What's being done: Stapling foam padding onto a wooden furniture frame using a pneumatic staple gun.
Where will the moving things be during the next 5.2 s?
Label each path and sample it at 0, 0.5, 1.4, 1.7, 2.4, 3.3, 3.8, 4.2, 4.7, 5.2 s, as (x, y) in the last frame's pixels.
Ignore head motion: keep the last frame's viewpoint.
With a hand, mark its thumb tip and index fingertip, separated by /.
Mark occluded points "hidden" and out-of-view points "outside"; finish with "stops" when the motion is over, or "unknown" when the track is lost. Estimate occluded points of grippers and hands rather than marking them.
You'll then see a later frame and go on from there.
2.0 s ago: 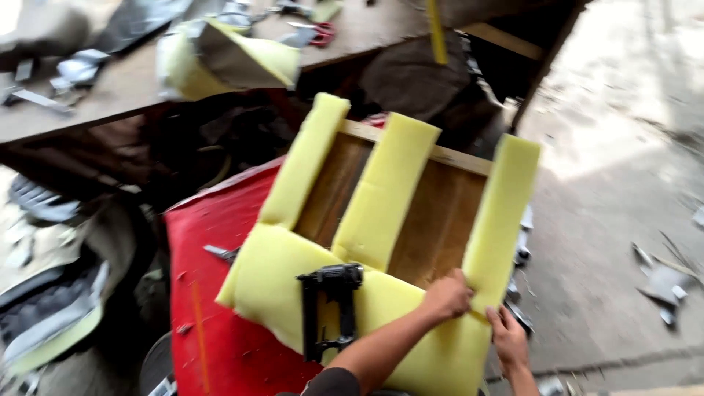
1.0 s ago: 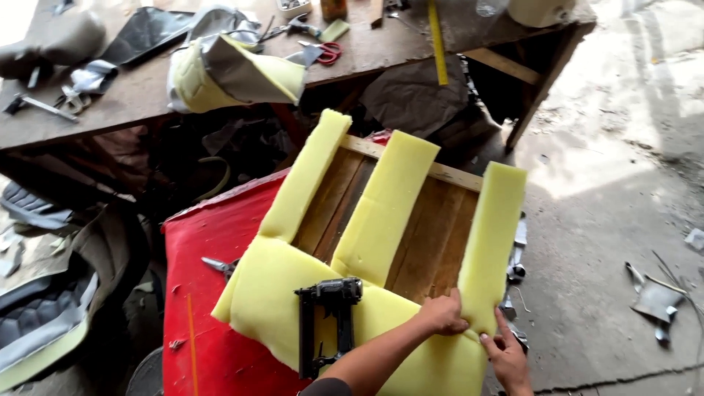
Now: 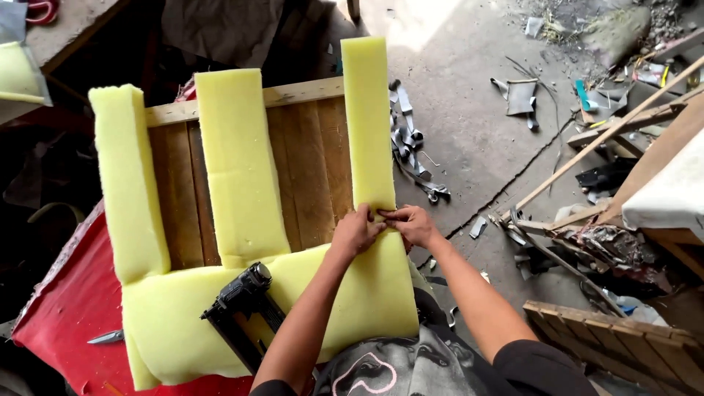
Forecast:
black pneumatic staple gun: (244, 311) (244, 311) (249, 305) (240, 333) (387, 254) (387, 252) (327, 295) (322, 303) stops
narrow yellow foam strip: (368, 130) (357, 129) (366, 132) (356, 139) (341, 147) (341, 146) (362, 141) (365, 141) (361, 132) (357, 130)
left hand: (383, 227)/(371, 220) (378, 226)/(371, 223) (286, 308)/(229, 305) (272, 333)/(246, 336) (401, 272)/(402, 276) (400, 276)/(398, 283) (363, 309)/(318, 301) (378, 242)/(381, 240) (376, 229)/(377, 229) (376, 229)/(381, 227)
right hand: (383, 222)/(382, 211) (385, 223)/(381, 213) (389, 224)/(382, 217) (384, 228)/(378, 220) (382, 231)/(375, 222) (382, 231)/(375, 224) (391, 236)/(385, 210) (385, 235)/(383, 225) (388, 227)/(386, 225) (392, 226)/(391, 224)

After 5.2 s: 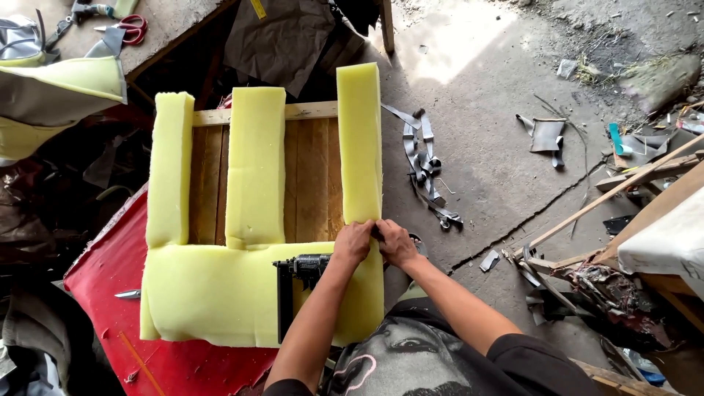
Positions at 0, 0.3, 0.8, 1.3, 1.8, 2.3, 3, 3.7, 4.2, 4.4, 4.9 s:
narrow yellow foam strip: (360, 145) (365, 153) (365, 156) (365, 163) (365, 163) (365, 163) (360, 162) (365, 164) stops
left hand: (364, 235)/(369, 234) (357, 242)/(359, 242) (331, 296)/(304, 279) (364, 266)/(349, 264) unknown
right hand: (377, 233)/(377, 232) (372, 242)/(374, 240) (375, 239)/(382, 240) (387, 146)/(396, 142) (349, 96)/(339, 75) (347, 101)/(343, 109) (352, 104)/(355, 94) (361, 96)/(364, 98) (364, 89)/(362, 95) (365, 93)/(362, 96) (365, 89)/(359, 113)

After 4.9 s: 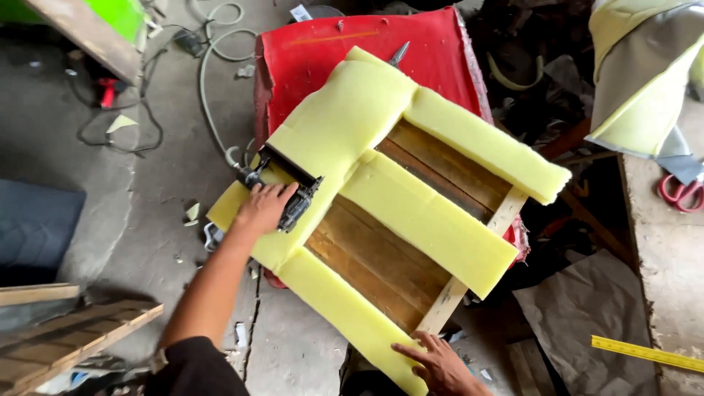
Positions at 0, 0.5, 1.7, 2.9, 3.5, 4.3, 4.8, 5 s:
black pneumatic staple gun: (286, 187) (255, 208) outside (427, 390) (435, 371) outside (288, 373) (265, 376)
narrow yellow foam strip: (352, 315) (352, 319) (347, 305) (344, 296) (339, 289) (312, 271) (314, 265) (314, 265)
left hand: (272, 205)/(297, 182) (249, 217)/(269, 194) outside (448, 388)/(452, 393) (457, 377)/(456, 379) outside outside/(283, 377) outside/(260, 369)
right hand: (416, 370)/(395, 345) (412, 369)/(388, 338) (408, 359)/(369, 375) (395, 349)/(384, 369) (390, 347)/(380, 348) (354, 337)/(321, 333) (315, 310)/(307, 261) (325, 300)/(305, 258)

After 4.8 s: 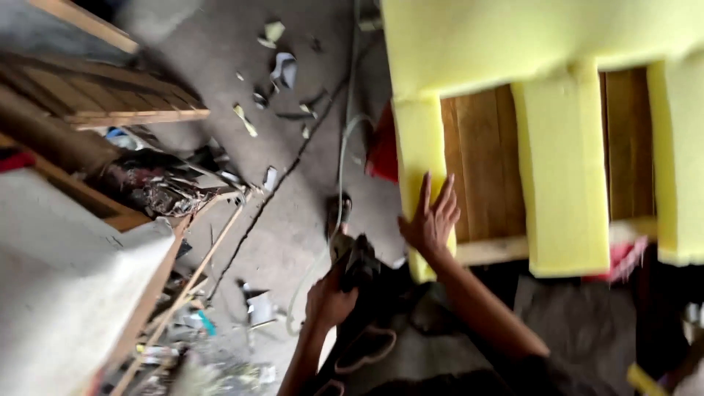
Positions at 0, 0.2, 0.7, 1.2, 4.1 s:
black pneumatic staple gun: (354, 267) (337, 261) (333, 237) (371, 205) outside
narrow yellow foam strip: (425, 181) (425, 181) (418, 186) (414, 178) (383, 153)
left hand: (354, 295)/(347, 267) (329, 282)/(333, 251) (321, 255)/(329, 243) (356, 219)/(355, 216) outside/(687, 188)
right hand: (401, 225)/(430, 178) (414, 220)/(425, 173) (418, 187)/(443, 164) (413, 187)/(438, 169) (676, 152)/(692, 134)

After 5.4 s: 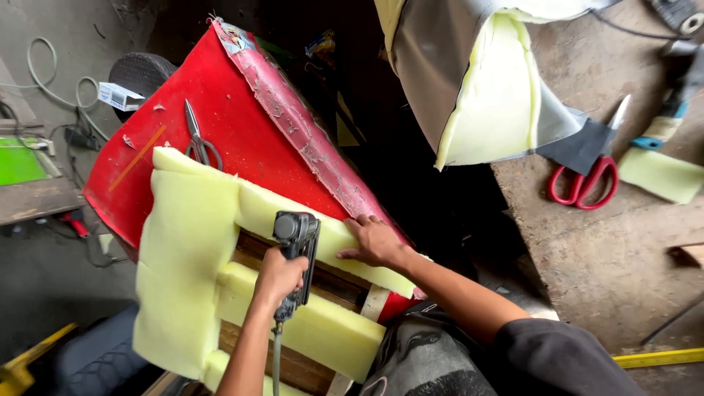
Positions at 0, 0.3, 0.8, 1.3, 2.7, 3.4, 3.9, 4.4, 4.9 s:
black pneumatic staple gun: (294, 253) (321, 317) (420, 389) (449, 390) (427, 318) (419, 374) outside (297, 388) (300, 387)
left hand: (305, 267)/(305, 270) (319, 359)/(319, 361) outside outside (422, 359)/(419, 348) outside outside outside outside
right hand: (337, 256)/(346, 222) (377, 265)/(384, 231) (383, 318)/(387, 287) (388, 320)/(389, 303) (395, 315)/(404, 288) (380, 339)/(355, 322) (383, 307)/(370, 296) (322, 335)/(329, 303) (325, 317)/(342, 307)

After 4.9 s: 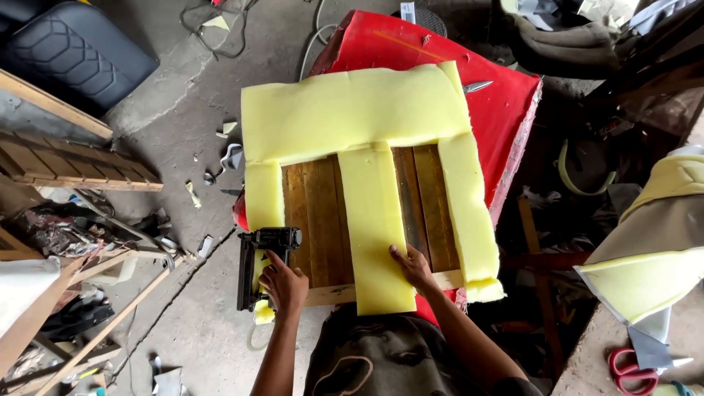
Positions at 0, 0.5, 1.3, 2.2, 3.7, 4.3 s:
black pneumatic staple gun: (266, 262) (267, 264) (268, 266) (258, 260) (383, 316) (391, 324)
left hand: (296, 270)/(267, 253) (314, 268)/(294, 251) (376, 280)/(356, 268) (280, 274)/(249, 256) (404, 334)/(398, 338) (412, 338)/(399, 339)
right hand: (391, 247)/(396, 258) (384, 250)/(393, 247) (388, 278)/(403, 236) (383, 277)/(395, 235) (394, 267)/(398, 239) (439, 262)/(440, 266)

